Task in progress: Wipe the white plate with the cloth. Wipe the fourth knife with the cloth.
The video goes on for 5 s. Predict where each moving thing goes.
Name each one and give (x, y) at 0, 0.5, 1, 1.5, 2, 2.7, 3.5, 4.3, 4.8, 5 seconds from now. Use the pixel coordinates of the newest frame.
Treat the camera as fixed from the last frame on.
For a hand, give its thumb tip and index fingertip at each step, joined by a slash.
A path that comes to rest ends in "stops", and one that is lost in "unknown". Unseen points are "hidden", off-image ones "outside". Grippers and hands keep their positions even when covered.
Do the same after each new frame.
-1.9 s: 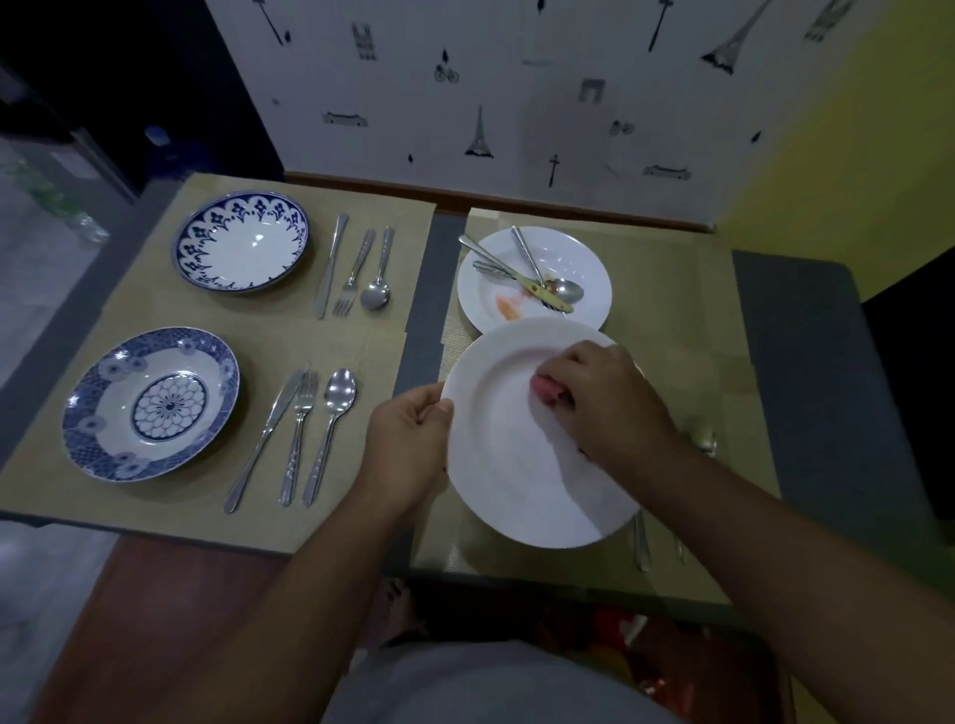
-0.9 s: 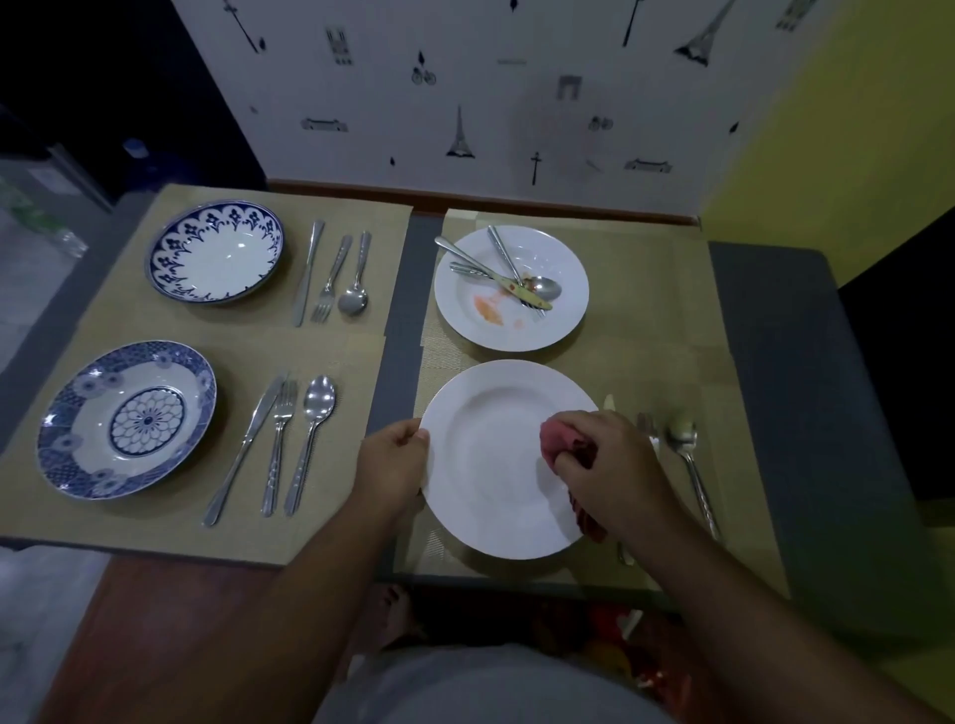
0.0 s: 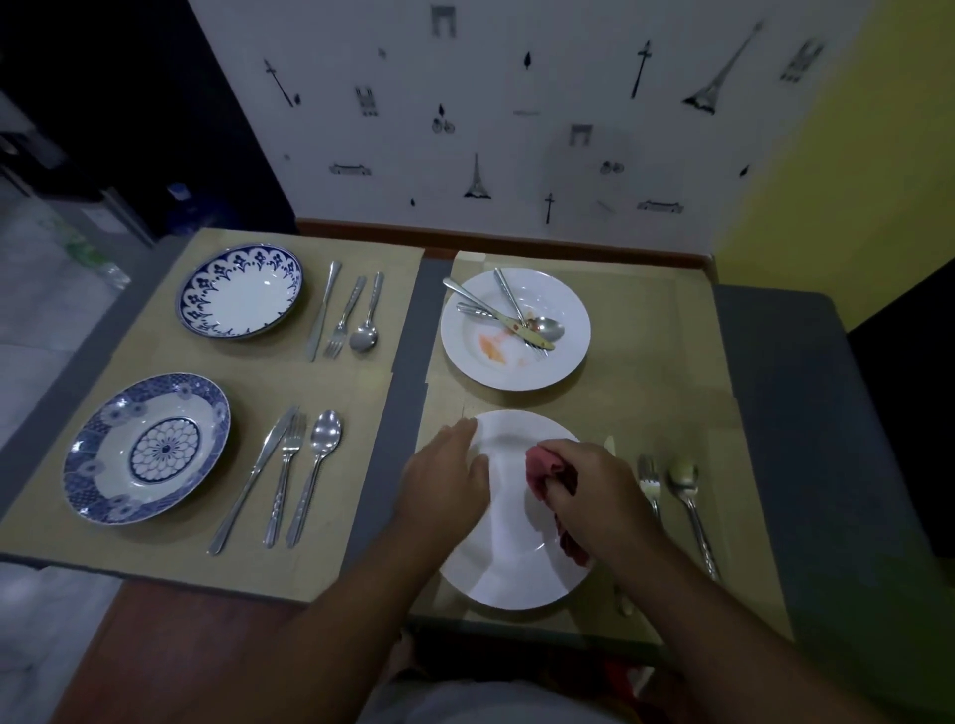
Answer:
red cloth: (546, 472) (555, 395) (524, 327) (551, 326) (562, 323) (558, 365) (555, 376) (554, 386) (671, 349) (699, 350)
silver table knife: (498, 315) (498, 315) (497, 316) (477, 325) (545, 365) (543, 378) (541, 393) (551, 402) (590, 377) (616, 352)
left hand: (484, 452)/(475, 418) (479, 341)/(479, 331) (472, 308)/(476, 296) (459, 316)/(458, 315) (535, 383)/(542, 387) (542, 388)/(553, 382) (533, 395)/(547, 402) (546, 423)/(558, 420) (562, 386)/(568, 385) (575, 344)/(595, 349)
right hand: (544, 474)/(535, 444) (566, 405)/(543, 398) (533, 338)/(509, 332) (560, 330)/(536, 318) (572, 324)/(555, 293) (583, 374)/(559, 361) (576, 381)/(553, 359) (566, 385)/(553, 383) (678, 348)/(664, 351) (714, 354)/(700, 346)

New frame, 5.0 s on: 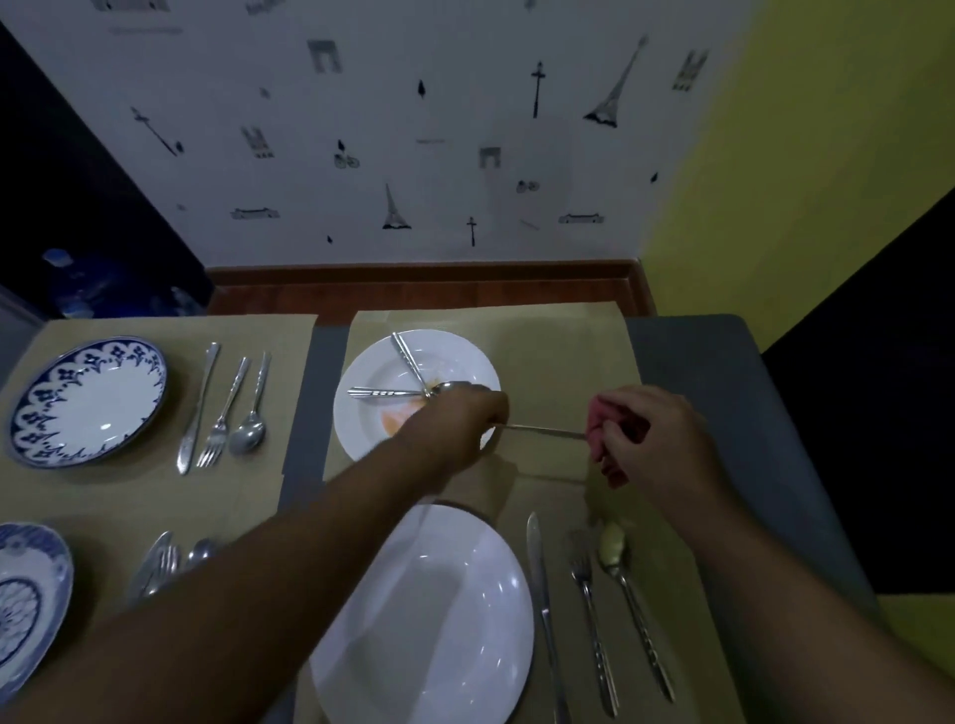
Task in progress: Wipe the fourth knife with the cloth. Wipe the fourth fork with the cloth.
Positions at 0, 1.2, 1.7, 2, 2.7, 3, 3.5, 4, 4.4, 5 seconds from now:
red cloth: (603, 427) (563, 427) (562, 415) (511, 389) (473, 411) (463, 395) (407, 453) (470, 419) (438, 470) (434, 440)
silver table knife: (522, 427) (546, 391) (536, 373) stops
silver fork: (418, 375) (418, 375) (418, 375) (418, 375) (424, 390) (401, 376) (405, 456) (423, 506) (395, 490) (421, 508)
left hand: (477, 424)/(500, 426) (555, 405)/(554, 349) (549, 374)/(538, 335) (426, 371)/(427, 351) (402, 370)/(417, 359) (379, 367)/(384, 364) (390, 496)/(409, 482) (405, 540)/(424, 518) (406, 507)/(423, 510) (421, 528)/(430, 503)
right hand: (620, 429)/(603, 423) (570, 422)/(560, 418) (563, 417)/(555, 406) (512, 400)/(507, 391) (474, 421)/(469, 386) (462, 403)/(464, 365) (431, 466)/(406, 443) (480, 428)/(461, 410) (447, 484)/(433, 450) (452, 450)/(436, 423)

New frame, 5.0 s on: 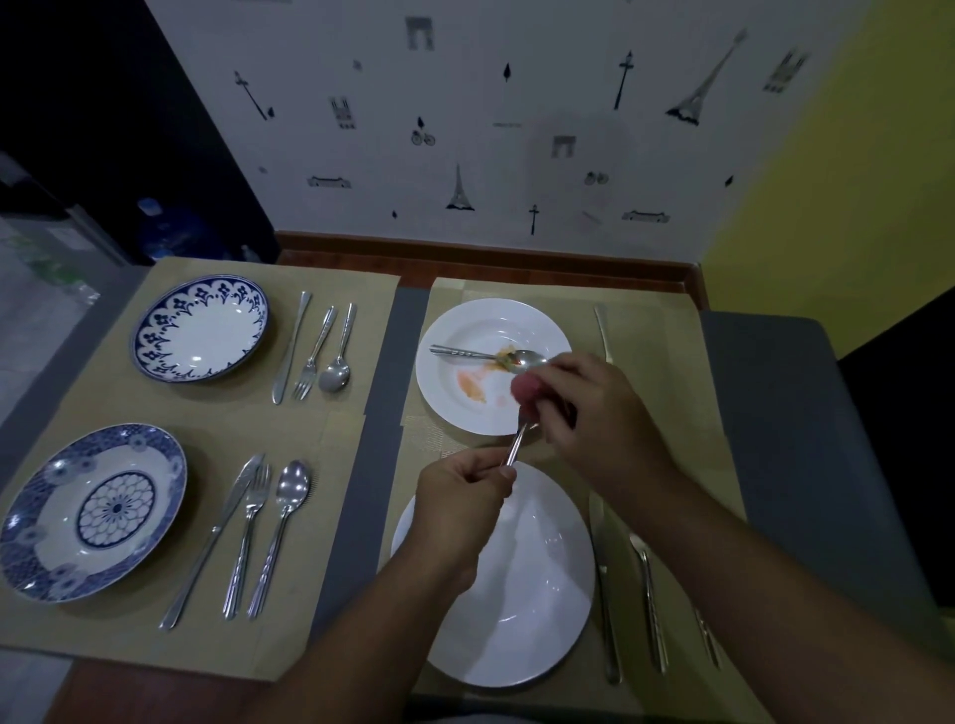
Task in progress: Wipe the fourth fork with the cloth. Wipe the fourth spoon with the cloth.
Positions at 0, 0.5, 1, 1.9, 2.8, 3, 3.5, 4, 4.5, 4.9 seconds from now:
red cloth: (528, 391) (535, 374) (538, 405) (625, 406) (683, 407) (682, 402) (663, 382) (546, 368) (505, 377) (480, 386)
silver fork: (515, 448) (516, 447) (466, 420) (551, 426) (645, 378) (643, 369) stops
silver spoon: (488, 355) (488, 355) (488, 355) (488, 355) (488, 355) (488, 355) (488, 355) (489, 361) (484, 387) (478, 414)
left hand: (509, 469)/(518, 448) (505, 467)/(512, 448) (485, 428)/(486, 413) (545, 417)/(545, 415) (649, 373)/(676, 345) (650, 398)/(660, 348) (627, 367)/(633, 327) (472, 367)/(471, 355) (466, 404)/(474, 407) (465, 426)/(477, 435)
right hand: (544, 402)/(531, 376) (543, 382)/(531, 357) (548, 417)/(540, 381) (627, 418)/(621, 386) (686, 413)/(676, 397) (687, 406)/(679, 391) (672, 388)/(662, 373) (551, 367)/(542, 352) (513, 388)/(502, 367) (493, 398)/(476, 380)

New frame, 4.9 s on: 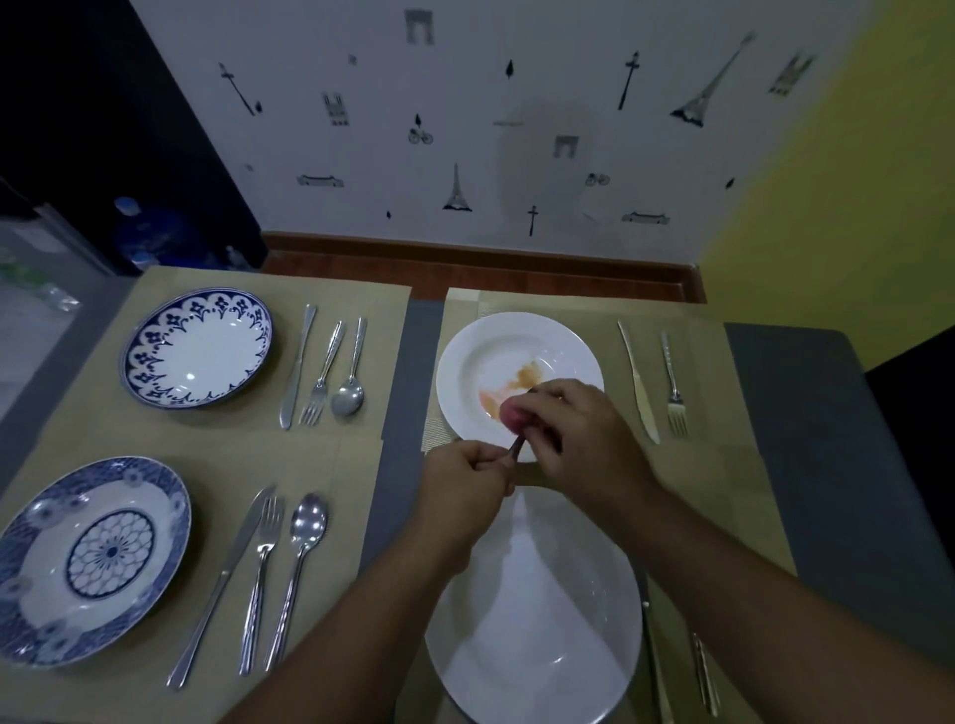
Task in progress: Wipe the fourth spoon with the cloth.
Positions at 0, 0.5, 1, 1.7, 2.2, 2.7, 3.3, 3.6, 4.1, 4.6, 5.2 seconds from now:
red cloth: (518, 415) (552, 388) (509, 448) (551, 383) (530, 426) (566, 382) (735, 427) (767, 446) (760, 437) (754, 418) (666, 395)
silver spoon: (516, 446) (487, 429) (511, 444) (512, 452) (509, 437) (537, 453) (660, 410) (715, 403) (712, 398) (717, 388) (717, 388)
left hand: (504, 460)/(518, 470) (471, 454)/(490, 461) (498, 465)/(525, 458) (487, 465)/(513, 459) (494, 447)/(521, 457) (530, 464)/(548, 473) (654, 382)/(666, 385) (714, 387)/(724, 376) (717, 409)/(724, 371) (737, 425)/(721, 365) (648, 392)/(630, 344)
right hand: (532, 429)/(514, 409) (563, 399)/(553, 371) (536, 458)/(511, 432) (566, 392)/(544, 382) (545, 440)/(527, 406) (586, 395)/(564, 380) (742, 438)/(734, 408) (772, 451)/(760, 430) (765, 441)/(755, 420) (764, 421)/(750, 401) (669, 399)/(656, 383)

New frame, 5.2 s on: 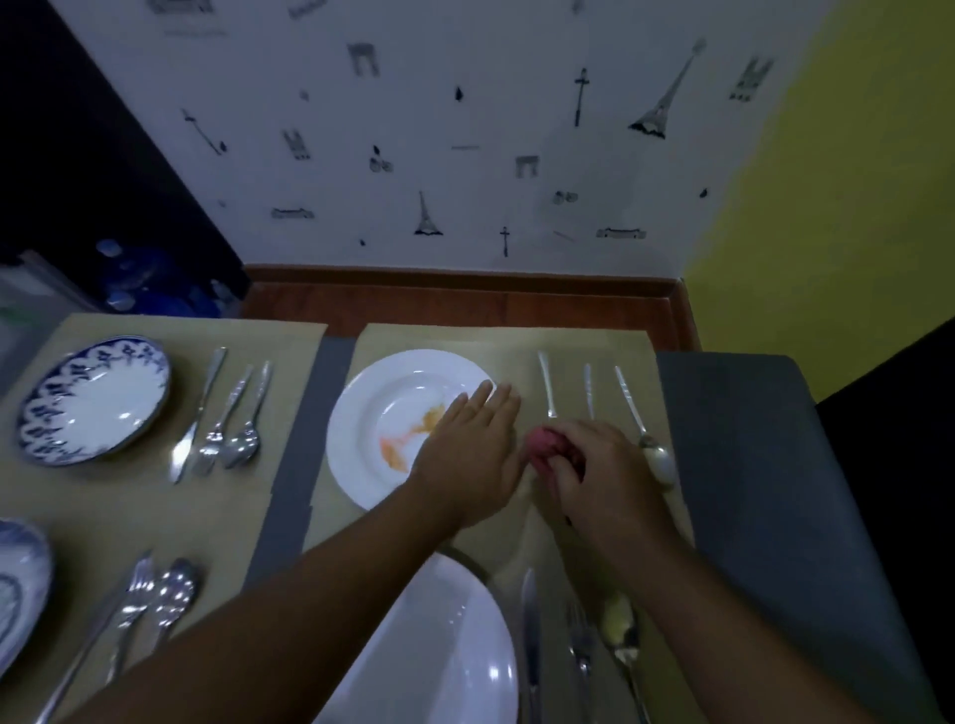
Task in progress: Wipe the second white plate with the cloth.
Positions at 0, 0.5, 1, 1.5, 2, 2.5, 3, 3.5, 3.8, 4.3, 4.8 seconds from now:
white plate: (416, 433) (424, 434) (428, 451) (411, 478) (427, 507) (424, 503) (410, 490) (420, 512) (423, 512) (431, 508) (411, 494)
red cloth: (546, 446) (395, 421) (379, 463) (423, 454) (426, 458) (397, 556) (379, 547) (395, 444) (378, 542) (389, 558) (408, 543)
left hand: (533, 441)/(521, 386) (370, 423)/(352, 400) (338, 436)/(354, 425) (304, 474)/(320, 464) (309, 493)/(330, 483) (302, 494)/(325, 481) (288, 492)/(317, 484) (304, 508)/(329, 508) (316, 496)/(340, 491) (327, 495)/(349, 490) (312, 486)/(336, 479)
right hand: (549, 450)/(536, 432) (401, 423)/(391, 409) (367, 494)/(372, 465) (429, 468)/(419, 455) (435, 468)/(415, 453) (376, 610)/(378, 574) (377, 584)/(379, 513) (398, 476)/(389, 456) (379, 575)/(365, 509) (398, 580)/(379, 531) (420, 570)/(399, 518)

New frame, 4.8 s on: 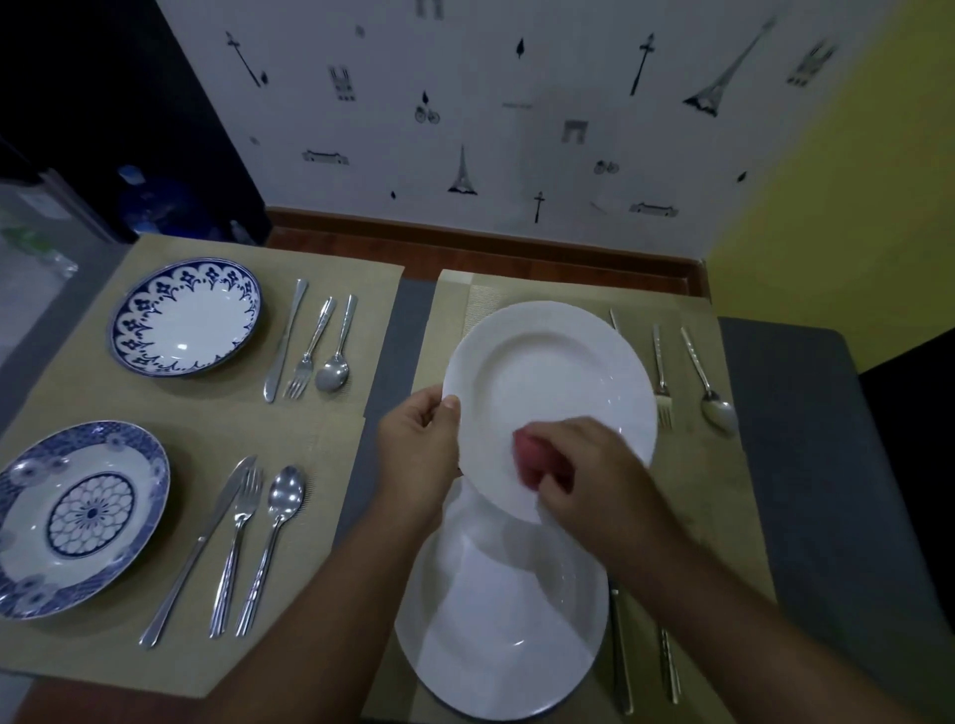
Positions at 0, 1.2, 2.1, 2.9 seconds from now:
white plate: (549, 412) (545, 353) (531, 340) (568, 369)
red cloth: (536, 457) (544, 316) (547, 353) (780, 563)
left hand: (450, 401)/(473, 396) (458, 343)/(478, 343) (472, 323)/(468, 310) (722, 539)/(698, 483)
right hand: (546, 479)/(527, 435) (543, 330)/(541, 296) (551, 364)/(544, 330) (779, 585)/(779, 533)

